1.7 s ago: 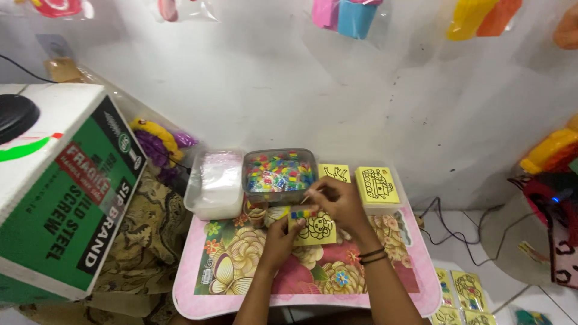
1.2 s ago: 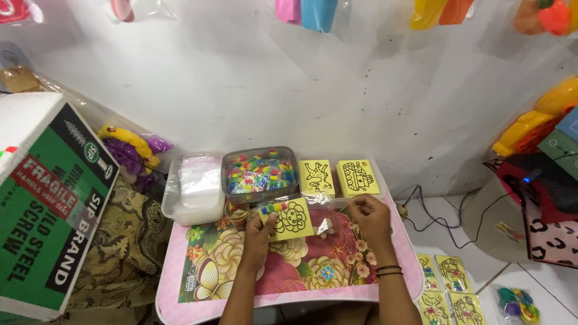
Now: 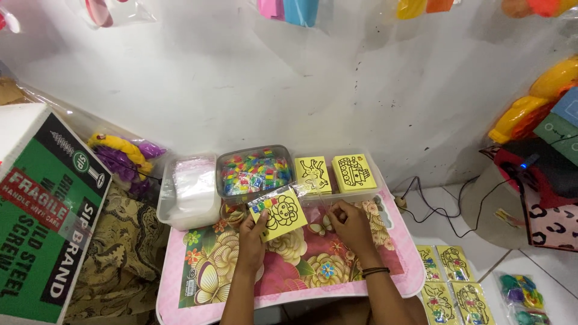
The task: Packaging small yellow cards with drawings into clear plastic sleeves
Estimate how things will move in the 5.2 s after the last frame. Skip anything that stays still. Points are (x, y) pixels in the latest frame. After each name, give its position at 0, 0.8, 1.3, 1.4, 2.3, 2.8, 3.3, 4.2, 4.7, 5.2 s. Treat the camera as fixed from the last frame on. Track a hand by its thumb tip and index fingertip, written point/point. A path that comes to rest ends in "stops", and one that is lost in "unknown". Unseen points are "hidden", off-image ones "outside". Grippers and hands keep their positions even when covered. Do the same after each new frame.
right hand: (328, 213)/(332, 218) (332, 213)/(332, 213) (333, 212)/(334, 212) (335, 210)/(335, 212) (329, 214)/(336, 208) (325, 220)/(325, 211) (333, 208)/(330, 211) (337, 209)/(338, 208) (337, 208)/(338, 203) (342, 205)/(344, 210)

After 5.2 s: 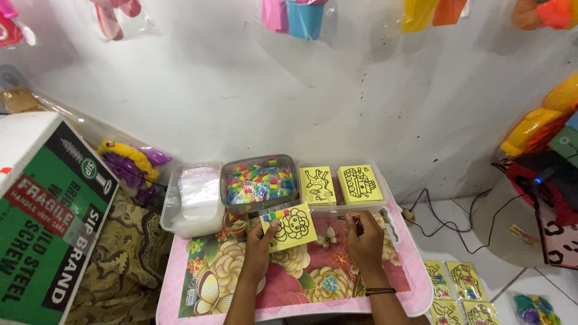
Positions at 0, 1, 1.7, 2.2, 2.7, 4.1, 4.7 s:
right hand: (347, 218)/(348, 224) (347, 228)/(349, 232) (344, 221)/(349, 228) (341, 226)/(341, 221) (334, 232)/(340, 216) (340, 226)/(339, 223) (336, 223)/(335, 222)

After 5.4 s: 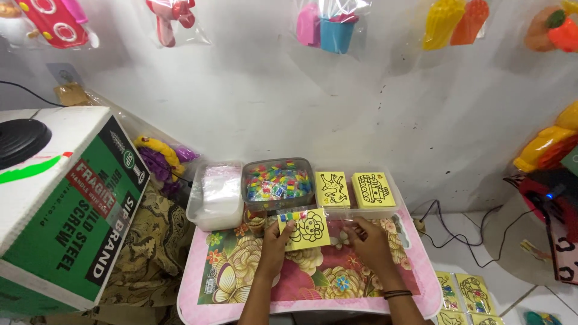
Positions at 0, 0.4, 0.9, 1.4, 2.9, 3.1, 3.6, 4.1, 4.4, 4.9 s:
yellow girl-drawing card with colour strip: (304, 229) (306, 230) (310, 232) (308, 233) (312, 236) (312, 236) (311, 238) (311, 237) (308, 232) (316, 233)
clear plastic sleeve: (340, 228) (343, 232) (345, 231) (340, 233) (338, 236) (335, 236) (328, 237) (326, 237) (320, 231) (327, 228)
left hand: (293, 221)/(298, 224) (294, 222)/(298, 226) (300, 226)/(304, 227) (300, 221)/(303, 228) (311, 235)/(309, 232) (310, 235)/(308, 231) (309, 236)/(307, 230) (308, 235)/(307, 230) (307, 231)/(304, 228) (308, 230)/(309, 238)
right hand: (345, 231)/(345, 224) (346, 230)/(345, 225) (335, 231)/(335, 222) (335, 234)/(334, 231) (328, 237)/(328, 233) (329, 236)/(331, 233) (324, 241)/(321, 243) (327, 237)/(320, 238) (368, 224)/(341, 228) (339, 231)/(356, 213)

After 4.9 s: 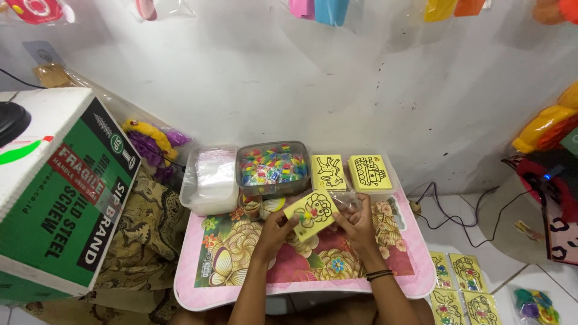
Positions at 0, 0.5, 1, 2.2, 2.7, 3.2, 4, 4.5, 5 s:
yellow girl-drawing card with colour strip: (312, 215) (315, 222) (314, 218) (315, 221) (317, 228) (316, 228) (317, 233) stops
clear plastic sleeve: (322, 210) (317, 217) (314, 214) (315, 217) (317, 225) (316, 225) (317, 231) stops
left hand: (304, 212)/(304, 220) (310, 221)/(306, 210) (312, 220)/(305, 214) (309, 220)/(304, 210) (303, 216)/(295, 198) (302, 215)/(298, 201) (299, 212)/(299, 208) (295, 210)/(296, 207) (295, 209)/(296, 206)
right hand: (335, 213)/(353, 195) (339, 210)/(363, 181) (333, 219)/(349, 185) (329, 219)/(342, 188) (329, 223)/(333, 194) (325, 221)/(327, 198) (330, 213)/(328, 208) (334, 210)/(329, 202) (329, 213)/(328, 219)

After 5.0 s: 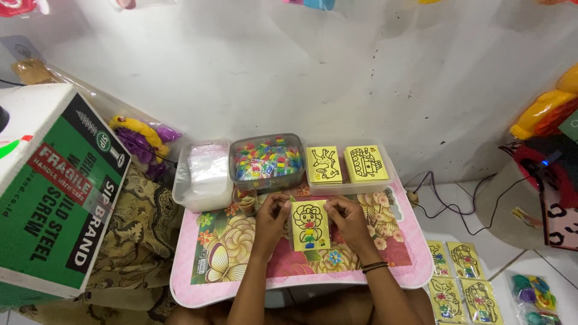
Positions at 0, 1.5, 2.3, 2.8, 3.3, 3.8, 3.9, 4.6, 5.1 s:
yellow girl-drawing card with colour strip: (311, 226) (315, 225) (315, 225) (315, 225) (320, 219) (442, 235) (482, 250) outside (496, 306)
clear plastic sleeve: (311, 225) (315, 225) (315, 225) (315, 225) (320, 219) (442, 235) (482, 250) outside (496, 306)
left hand: (289, 203)/(290, 199) (293, 205)/(297, 210) (294, 205)/(297, 211) (294, 206)/(297, 210) (290, 204)/(295, 210) (295, 203)/(297, 209) (292, 202)/(293, 209) (284, 205)/(282, 208) (286, 207)/(285, 211)
right hand: (324, 205)/(323, 212) (325, 203)/(328, 215) (323, 203)/(327, 215) (326, 204)/(328, 213) (334, 199)/(334, 206) (468, 222)/(463, 226) (510, 240)/(505, 241) outside (524, 301)/(520, 302)

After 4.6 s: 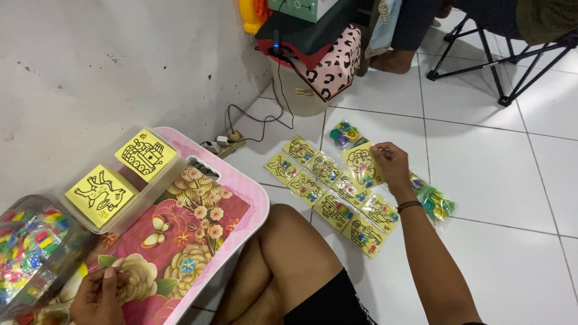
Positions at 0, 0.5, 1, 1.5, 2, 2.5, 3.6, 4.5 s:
yellow girl-drawing card with colour strip: (363, 166) (334, 172) (310, 185) (308, 185) (306, 185) stops
clear plastic sleeve: (363, 166) (334, 172) (310, 185) (308, 185) (306, 185) stops
left hand: (108, 270)/(112, 273) (109, 273)/(115, 274) (104, 282)/(108, 280) (111, 281)/(89, 278) (95, 283)/(108, 284) (98, 279)/(108, 280) stops
right hand: (370, 147)/(370, 151) (343, 154)/(342, 157) (314, 171)/(313, 172) (311, 187)/(310, 177) (304, 200)/(301, 189) (306, 195)/(302, 190) (313, 199)/(294, 187) (312, 201)/(293, 186)

